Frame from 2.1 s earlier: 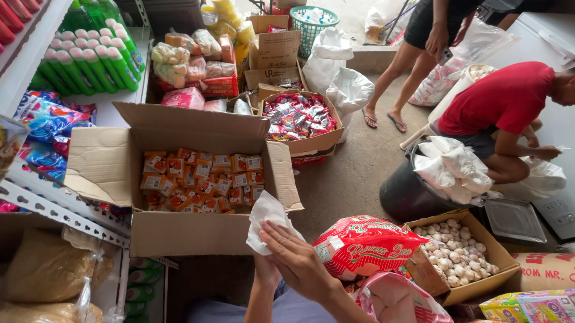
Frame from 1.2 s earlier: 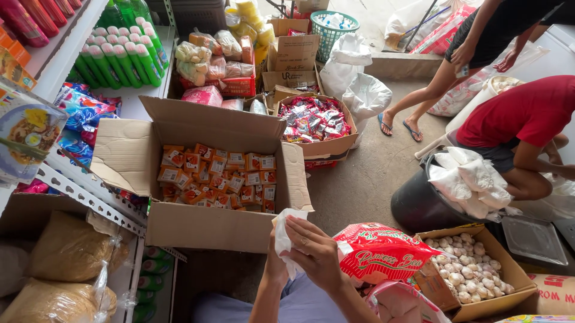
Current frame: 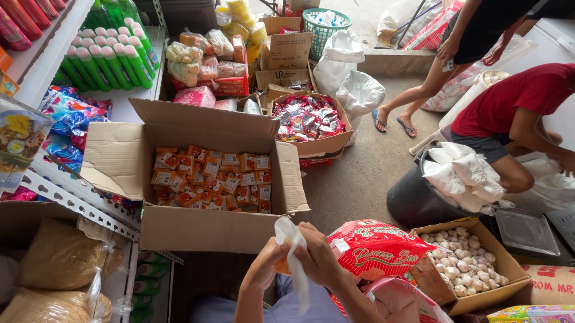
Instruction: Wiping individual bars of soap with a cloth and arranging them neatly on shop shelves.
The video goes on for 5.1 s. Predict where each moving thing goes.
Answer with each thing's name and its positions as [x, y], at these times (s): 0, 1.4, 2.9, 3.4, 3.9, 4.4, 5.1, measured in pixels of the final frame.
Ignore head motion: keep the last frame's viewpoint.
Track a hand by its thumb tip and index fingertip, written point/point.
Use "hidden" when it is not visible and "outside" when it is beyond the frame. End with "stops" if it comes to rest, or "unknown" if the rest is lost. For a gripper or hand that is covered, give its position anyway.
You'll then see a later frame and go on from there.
white wiping cloth: [295, 256] [309, 232] [307, 238] [300, 253] [326, 232] [294, 247] [302, 240]
orange boxed soap bar: [283, 264] [293, 241] [293, 242] [294, 241] [304, 248] [275, 220] [284, 223]
left hand: [286, 246]/[298, 243] [286, 228]/[272, 213] [284, 227]/[286, 215] [296, 238]/[287, 232] [330, 255]/[307, 223] [280, 225]/[283, 222] [295, 230]/[294, 220]
right hand: [292, 246]/[294, 252] [319, 224]/[302, 224] [316, 220]/[299, 231] [303, 225]/[292, 233] [319, 217]/[309, 212] [295, 228]/[289, 208] [300, 223]/[292, 210]

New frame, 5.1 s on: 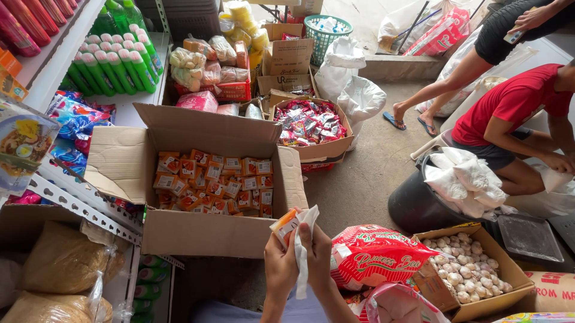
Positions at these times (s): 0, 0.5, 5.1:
white wiping cloth: [304, 244] [315, 247] [284, 298]
orange boxed soap bar: [286, 227] [286, 239] hidden
left hand: [297, 234]/[296, 224] [287, 238]/[287, 242] [219, 194]/[207, 193]
right hand: [302, 227]/[294, 214] [316, 213]/[312, 237] [289, 297]/[291, 297]

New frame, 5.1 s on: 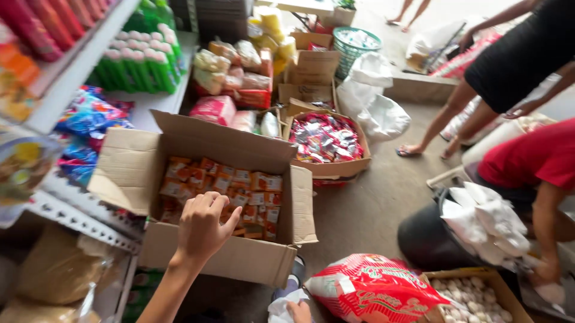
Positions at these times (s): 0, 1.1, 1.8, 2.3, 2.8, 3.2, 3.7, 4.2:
white wiping cloth: [284, 308] [286, 311] [308, 236] [325, 268] [311, 284] [302, 285] [285, 255] [244, 182]
orange boxed soap bar: hidden hidden [291, 235] [307, 260] [294, 260] [285, 259] [272, 259] [246, 215]
left hand: [237, 209]/[225, 206] [282, 197]/[277, 194] [294, 243]/[294, 228] [294, 250]/[315, 237] [286, 257]/[311, 242] [270, 255]/[296, 238] [252, 244]/[278, 230] [236, 190]/[252, 192]
right hand: [290, 308]/[291, 307] [282, 317]/[282, 310] [309, 253]/[307, 237] [316, 311]/[320, 258] outside/[306, 286] outside/[297, 285] [285, 298]/[274, 256] [258, 205]/[245, 189]

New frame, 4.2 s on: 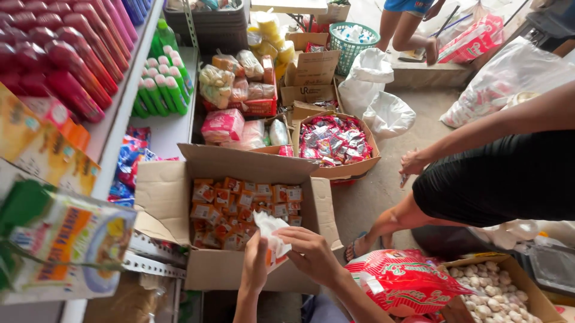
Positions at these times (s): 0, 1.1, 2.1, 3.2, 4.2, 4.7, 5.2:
white wiping cloth: [271, 233] [276, 190] [284, 171] [287, 187] [296, 182] [314, 187] [331, 194]
orange boxed soap bar: [273, 258] [273, 211] [267, 179] [273, 182] [276, 198] [289, 192] [308, 199]
left hand: [263, 239]/[273, 233] [261, 182]/[280, 173] [274, 182]/[274, 182] [259, 181]/[293, 177] [254, 179]/[288, 187] [269, 178]/[304, 177] [300, 178]/[322, 186]
right hand: [287, 253]/[274, 241] [288, 208]/[273, 191] [288, 188]/[281, 202] [283, 217]/[273, 202] [302, 204]/[296, 204] [311, 210]/[310, 193] [329, 211]/[323, 188]

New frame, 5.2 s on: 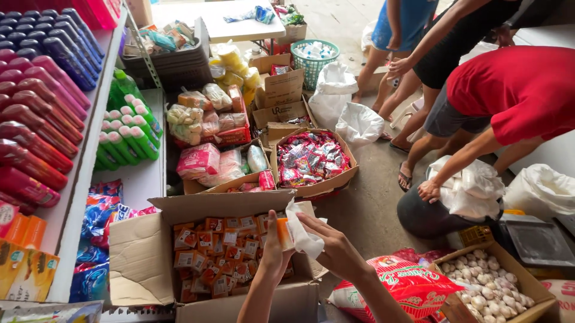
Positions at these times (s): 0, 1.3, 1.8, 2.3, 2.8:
white wiping cloth: [303, 231] [313, 216] [318, 215] [305, 223] [252, 249]
orange boxed soap bar: [285, 234] [291, 225] [297, 226] [295, 240] [231, 236]
left hand: [272, 216]/[298, 217] [285, 222]/[294, 234] [291, 223]/[301, 234] [309, 241]/[303, 237] [237, 244]/[226, 231]
right hand: [303, 249]/[295, 226] [313, 229]/[309, 242] [314, 230]/[312, 242] [319, 238]/[316, 235] [255, 238]/[244, 242]

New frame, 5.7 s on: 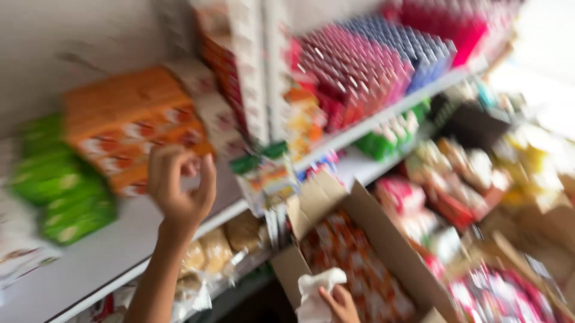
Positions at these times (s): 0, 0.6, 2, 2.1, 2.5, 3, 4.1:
white wiping cloth: [318, 293] outside outside outside outside outside outside
left hand: [207, 155]/[199, 157] [354, 276]/[348, 274] outside outside outside outside outside
right hand: [328, 298]/[330, 306] outside outside outside outside outside outside

